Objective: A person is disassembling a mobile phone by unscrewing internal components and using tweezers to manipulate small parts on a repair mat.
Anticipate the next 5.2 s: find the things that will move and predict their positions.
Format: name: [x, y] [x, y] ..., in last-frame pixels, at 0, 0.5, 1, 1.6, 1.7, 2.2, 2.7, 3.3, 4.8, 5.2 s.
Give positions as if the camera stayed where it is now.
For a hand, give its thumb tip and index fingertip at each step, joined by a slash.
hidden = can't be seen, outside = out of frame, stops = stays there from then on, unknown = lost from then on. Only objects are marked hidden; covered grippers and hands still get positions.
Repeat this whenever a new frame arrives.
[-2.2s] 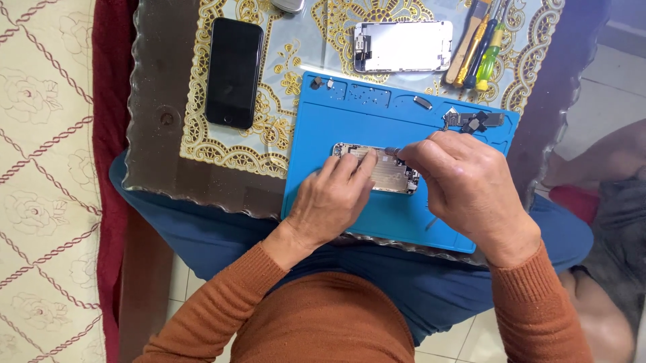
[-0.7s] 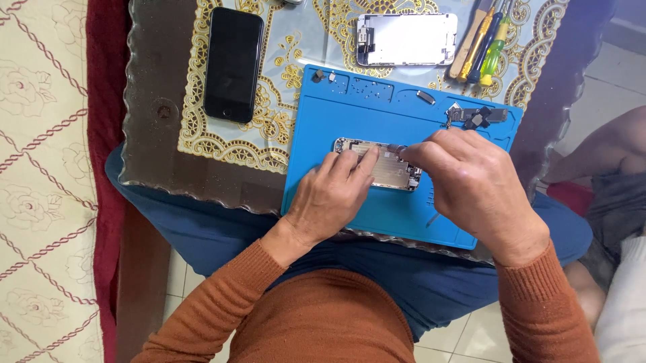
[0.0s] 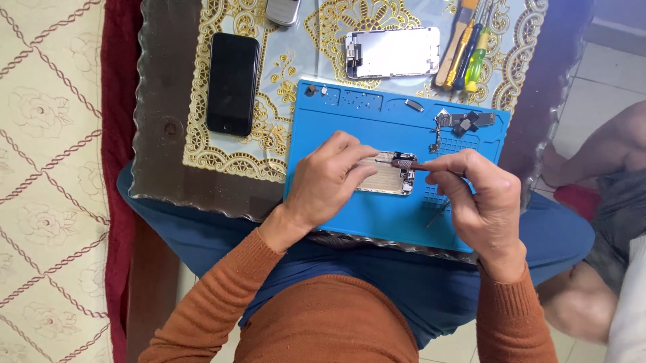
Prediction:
brown metal precision screwdriver: [412, 165] [413, 167] [416, 164] [427, 158] [429, 156] [445, 143] [433, 149] [430, 157] stops
open phone rear housing: [373, 172] [373, 170] [374, 168] [380, 171] [380, 171] [380, 171] [380, 171] [376, 169] [368, 169] [364, 195]
left hand: [375, 165]/[376, 155] [366, 154]/[369, 160] [363, 159]/[365, 160] [357, 128]/[355, 139] [357, 129]/[356, 140] [361, 128]/[360, 137] [369, 156]/[369, 160] [364, 158]/[368, 161] [368, 144]/[365, 147] [365, 172]/[361, 178]
right hand: [435, 168]/[426, 168] [429, 169]/[421, 168] [430, 170]/[421, 167] [436, 167]/[428, 161] [435, 167]/[427, 161] [445, 160]/[442, 148] [436, 167]/[438, 161] [399, 169]/[396, 167] [377, 150]/[380, 154] [368, 174]/[376, 185]

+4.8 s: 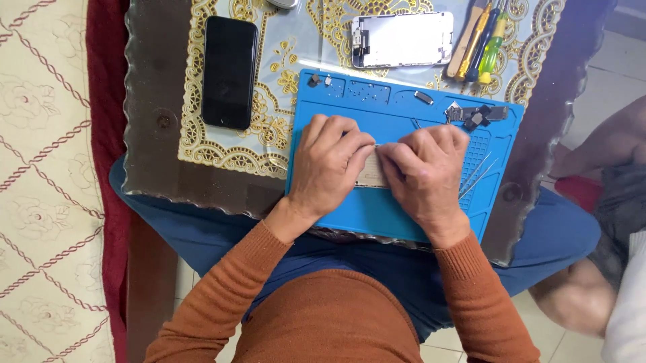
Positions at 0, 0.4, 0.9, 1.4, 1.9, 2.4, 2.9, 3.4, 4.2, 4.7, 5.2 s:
metal tweezers: [476, 177] [476, 177] [476, 177] [476, 177] [477, 188] [447, 250] [452, 205] [416, 189] [419, 177] [423, 172] [429, 171]
open phone rear housing: [372, 168] [368, 195] [379, 173] stops
left hand: [373, 143]/[370, 145] [369, 171]/[365, 177] [371, 149]/[366, 151] [371, 150]/[368, 153] [369, 150]/[367, 154] [370, 152]/[370, 153] [370, 148]/[370, 152] [376, 149]/[369, 151] stops
right hand: [382, 148]/[385, 153] [372, 173]/[380, 184] [417, 157]/[415, 160] [454, 186]/[464, 176] [460, 204]/[470, 215] [444, 257]/[447, 246] [427, 202]/[434, 191] [393, 187]/[397, 176] [406, 171]/[405, 166] stops

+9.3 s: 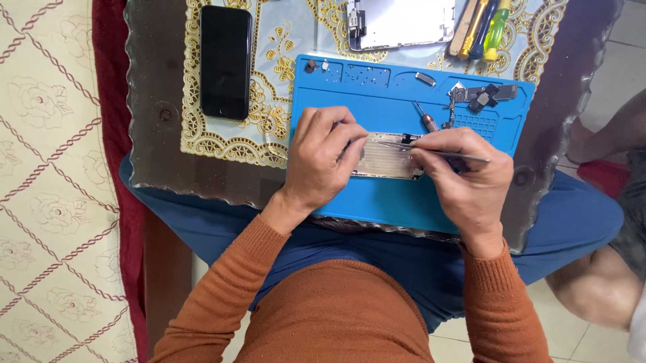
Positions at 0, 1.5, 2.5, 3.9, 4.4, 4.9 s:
metal tweezers: [429, 151] [424, 169] [417, 178] [396, 181] [386, 179] [440, 175]
left hand: [366, 134]/[366, 136] [375, 141]/[369, 147] [370, 150]/[365, 155] [337, 158]/[337, 124] [348, 177]/[343, 128] [353, 180]/[343, 130]
right hand: [411, 147]/[415, 143] [410, 163]/[412, 161] [409, 172]/[405, 173] [384, 174]/[383, 172] [372, 174]/[372, 171] [423, 167]/[429, 163]

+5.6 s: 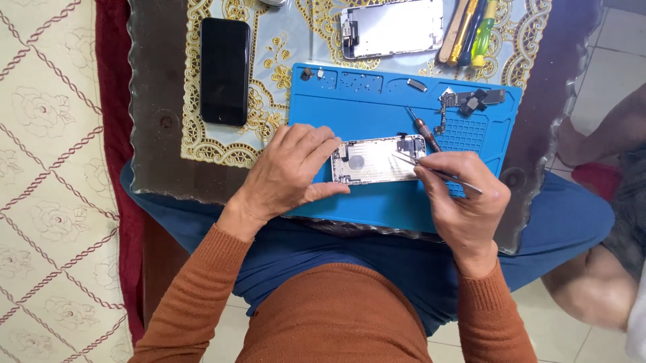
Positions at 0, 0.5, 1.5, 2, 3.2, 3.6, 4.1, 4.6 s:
metal tweezers: [436, 171] [425, 169] [412, 189] [393, 188] [422, 179] [415, 172] stops
left hand: [350, 188]/[339, 140] [346, 186]/[341, 136] [334, 179]/[327, 139] [316, 161]/[319, 157] [373, 145]/[367, 145] [368, 189]/[357, 130] [365, 184]/[359, 133] [364, 185]/[360, 133]
right hand: [418, 162]/[423, 159] [408, 159]/[413, 158] [392, 177]/[394, 176] [379, 183]/[379, 182] [410, 169]/[408, 168] [401, 166]/[399, 163] stops

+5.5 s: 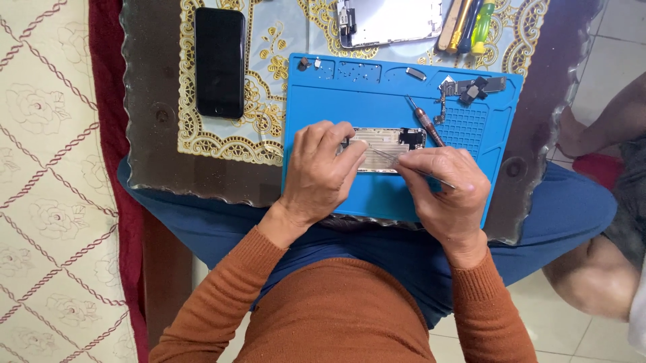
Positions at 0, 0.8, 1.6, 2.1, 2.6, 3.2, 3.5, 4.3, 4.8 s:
metal tweezers: [412, 167] [424, 165] [411, 162] [414, 151] [421, 145] [418, 143] [429, 148] [486, 143] [479, 138]
left hand: [365, 149]/[361, 149] [361, 149]/[355, 123] [361, 169]/[355, 125] [362, 144]/[361, 122] [370, 131]/[370, 130] [374, 126]/[369, 131] [373, 124]/[368, 131] [363, 168]/[359, 153] [362, 165]/[358, 154]
right hand: [397, 160]/[398, 158] [405, 158]/[404, 156] [398, 158]/[396, 158] [405, 148]/[403, 147] [406, 144]/[403, 141] [407, 142]/[404, 139] [412, 147]/[408, 142] [476, 172]/[458, 152] [433, 154]/[444, 145]

